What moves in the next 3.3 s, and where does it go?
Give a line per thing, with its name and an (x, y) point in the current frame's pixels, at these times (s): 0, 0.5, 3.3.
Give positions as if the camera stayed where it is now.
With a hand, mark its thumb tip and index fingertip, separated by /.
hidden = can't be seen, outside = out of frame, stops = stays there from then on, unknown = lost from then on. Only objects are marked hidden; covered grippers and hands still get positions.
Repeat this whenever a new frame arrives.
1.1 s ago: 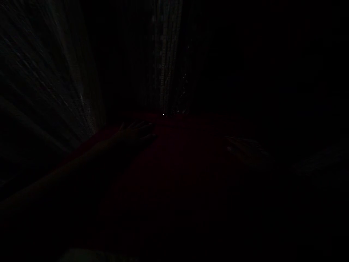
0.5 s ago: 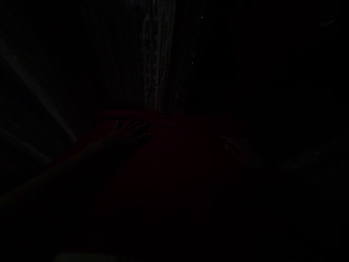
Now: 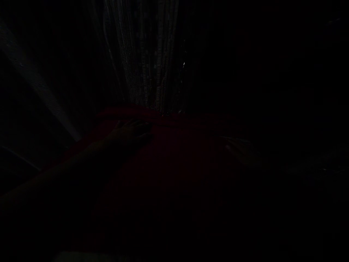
left hand: (148, 135)/(150, 126) (147, 138)/(150, 128) (143, 140)/(152, 134)
right hand: (227, 146)/(223, 138) (227, 146)/(223, 139) (236, 144)/(238, 142)

